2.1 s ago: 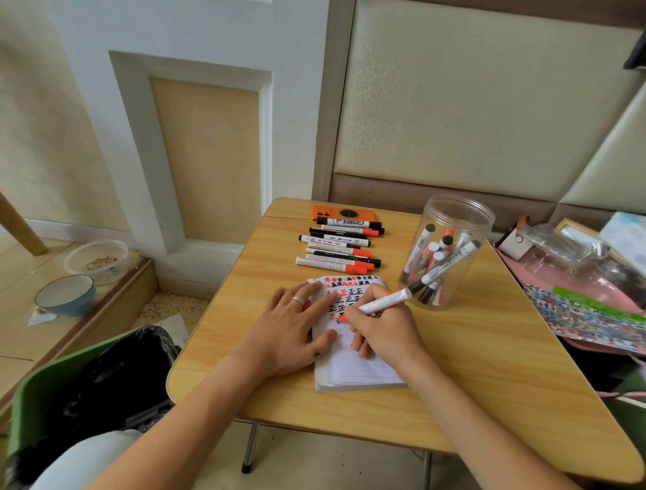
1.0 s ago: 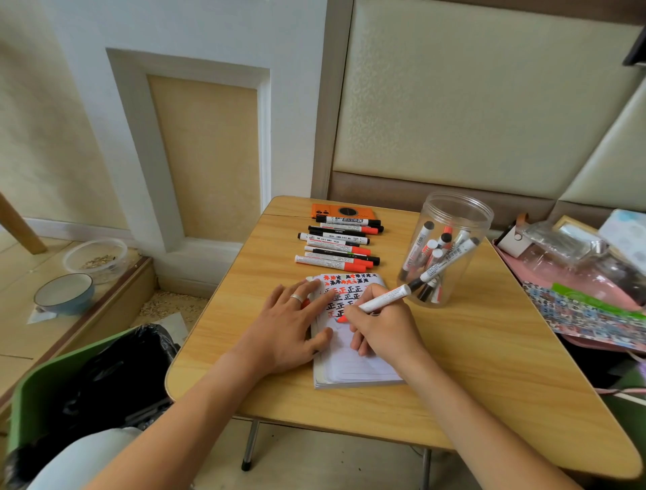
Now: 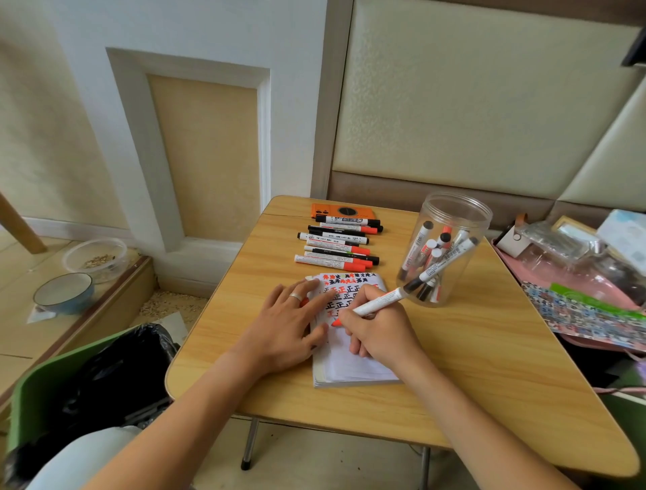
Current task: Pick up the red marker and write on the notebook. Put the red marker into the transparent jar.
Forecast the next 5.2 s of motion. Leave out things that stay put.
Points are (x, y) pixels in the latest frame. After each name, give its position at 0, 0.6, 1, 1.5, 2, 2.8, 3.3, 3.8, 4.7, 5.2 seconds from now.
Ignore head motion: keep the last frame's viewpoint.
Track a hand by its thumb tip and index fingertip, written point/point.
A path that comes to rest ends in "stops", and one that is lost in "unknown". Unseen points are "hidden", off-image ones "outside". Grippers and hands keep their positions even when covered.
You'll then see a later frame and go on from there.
white marker with red cap: (370, 306) (375, 303) (372, 305) (363, 303) (353, 302) (333, 305) (332, 305) (319, 296) (276, 280) (246, 294)
left hand: (324, 320)/(335, 287) (301, 306)/(314, 280) (301, 319)/(312, 282) (323, 309)/(324, 295) (331, 315)/(329, 307) (332, 312)/(334, 296) (328, 307)/(327, 305) (318, 306)/(312, 295) (318, 309)/(330, 302) (316, 305)/(327, 300)
right hand: (342, 311)/(354, 316) (345, 303)/(357, 310) (343, 303)/(352, 307) (338, 303)/(343, 301) (363, 278)/(336, 297) (344, 299)/(346, 306) (343, 294)/(350, 312) (354, 292)/(354, 284) (356, 274)/(347, 273) (339, 264)/(334, 262)

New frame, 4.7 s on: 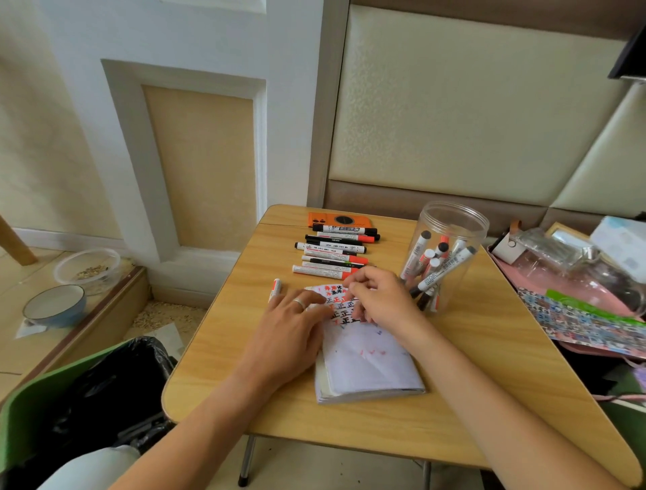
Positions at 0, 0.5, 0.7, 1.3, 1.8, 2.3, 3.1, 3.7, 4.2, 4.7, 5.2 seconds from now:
white marker with red cap: (275, 292) (244, 307) (244, 307) (244, 307) (239, 284) (258, 283) (250, 308) stops
red-capped marker with red label: (323, 272) (315, 273) (314, 271) (361, 285) (363, 293) (366, 290) (345, 302) (334, 322) (361, 294) (381, 292) (391, 296)
left hand: (317, 321)/(329, 313) (315, 317)/(326, 311) (307, 318)/(326, 309) (302, 321)/(327, 306) (265, 321)/(275, 303) (262, 320)/(272, 301) (320, 310)/(315, 320) (325, 309)/(318, 322) (319, 306)/(316, 307) (319, 324)/(325, 312) (344, 340)/(334, 297)
right hand: (355, 285)/(346, 284) (337, 274)/(332, 272) (336, 272)/(331, 268) (355, 290)/(353, 287) (355, 299)/(355, 297) (355, 298)/(359, 296) (352, 299)/(347, 284) (322, 324)/(327, 323) (364, 289)/(357, 287) (353, 295)/(355, 284) (355, 292)/(360, 299)

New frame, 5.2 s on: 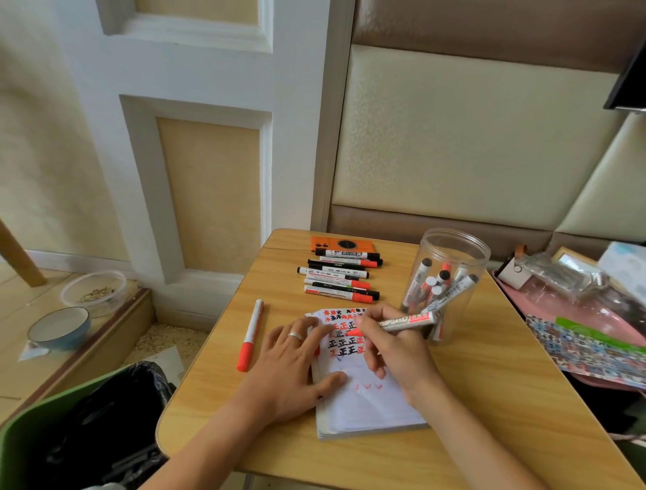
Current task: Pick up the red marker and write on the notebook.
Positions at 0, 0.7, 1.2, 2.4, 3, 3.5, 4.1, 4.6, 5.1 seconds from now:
red-capped marker with red label: (392, 325) (375, 340) (374, 340) (374, 343) (375, 344) (385, 336) (372, 339) (356, 338) (348, 340)
left hand: (344, 370)/(335, 324) (334, 371)/(331, 327) (335, 371)/(332, 328) (334, 372)/(331, 329) (335, 371)/(332, 328) (314, 347)/(326, 315) (332, 353)/(342, 322) (330, 353)/(333, 346) (329, 348)/(333, 340)
right hand: (356, 319)/(361, 327) (343, 343)/(357, 349) (345, 343)/(358, 349) (342, 344)/(356, 352) (346, 349)/(358, 354) (351, 333)/(361, 345) (336, 346)/(343, 342) (350, 336)/(351, 335) (356, 327)/(351, 325)

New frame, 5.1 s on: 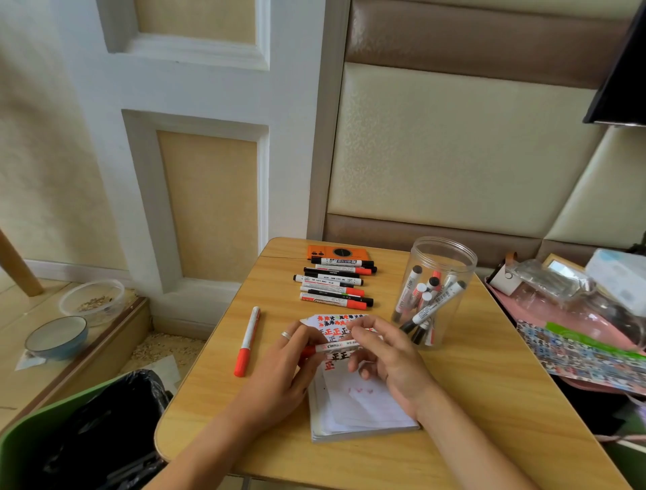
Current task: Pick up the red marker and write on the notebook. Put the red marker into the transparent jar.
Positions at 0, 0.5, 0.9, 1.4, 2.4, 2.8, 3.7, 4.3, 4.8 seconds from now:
red-capped marker with red label: (341, 345) (337, 354) (334, 356) (343, 330) (422, 297) hidden hidden hidden hidden
red-capped marker with red label: (333, 300) (333, 300) (333, 300) (333, 300) (333, 300) (333, 300) (329, 276) (356, 332) (348, 355)
left hand: (323, 352)/(327, 345) (329, 360)/(326, 353) (326, 358)/(318, 356) (330, 360)/(327, 323) (325, 361)/(327, 342) (315, 346)/(319, 338) (318, 346)/(330, 335) (322, 346)/(321, 346) (326, 348)/(326, 351)
right hand: (349, 332)/(344, 331) (330, 363)/(337, 353) (330, 351)/(338, 359) (359, 321)/(359, 316) (416, 243)/(422, 266) (369, 249)/(363, 249) (338, 291)/(343, 285) (357, 322)/(362, 322) (334, 355)/(330, 346)

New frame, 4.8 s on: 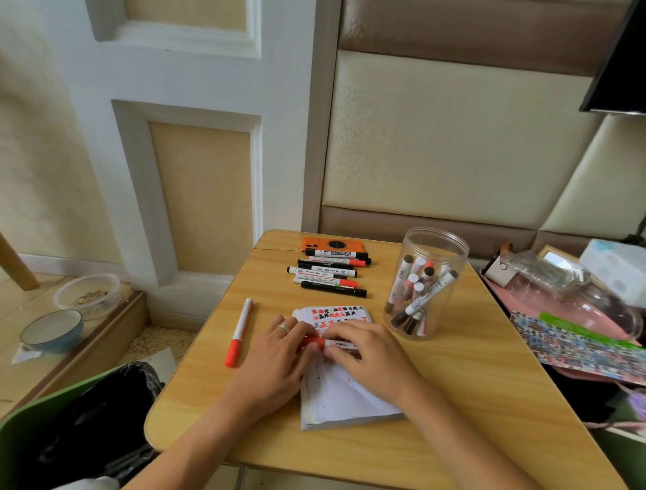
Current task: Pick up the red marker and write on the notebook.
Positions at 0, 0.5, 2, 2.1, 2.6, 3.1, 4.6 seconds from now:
red-capped marker with red label: (338, 345) (327, 349) (360, 333) (360, 332) (366, 327) (369, 332) (366, 335)
left hand: (317, 339)/(317, 341) (310, 337)/(308, 351) (309, 339)/(313, 310) (322, 348)/(319, 313) (324, 358)/(324, 318) (322, 359)/(324, 320) (328, 364)/(329, 324)
right hand: (324, 345)/(321, 337) (314, 352)/(316, 345) (359, 315)/(343, 302) (363, 317)/(346, 296) (344, 320)/(341, 318) (340, 340)/(349, 343) (341, 343)/(348, 345)

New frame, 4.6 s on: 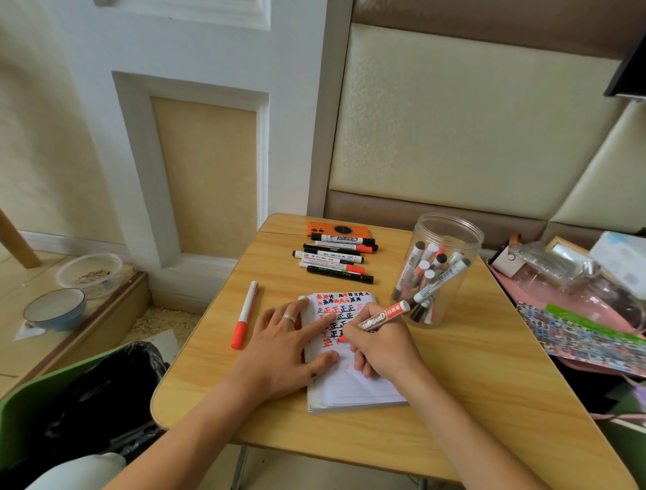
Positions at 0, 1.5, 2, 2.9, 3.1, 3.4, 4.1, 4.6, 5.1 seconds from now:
red-capped marker with red label: (376, 321) (385, 317) (370, 316) (344, 322) (335, 329) (332, 326) (351, 297) (472, 180) (447, 223)
left hand: (336, 349)/(336, 309) (309, 328)/(321, 295) (301, 319)/(305, 296) (319, 328)/(323, 322) (333, 343)/(335, 320) (325, 332)/(326, 325) (323, 336)/(319, 305) (322, 334)/(330, 314) (323, 333)/(331, 314)
right hand: (349, 329)/(355, 331) (354, 320)/(361, 327) (336, 314)/(348, 314) (356, 305)/(356, 309) (342, 312)/(341, 322) (329, 330)/(336, 327) (361, 290)/(369, 278) (490, 170)/(500, 142) (476, 198)/(470, 199)

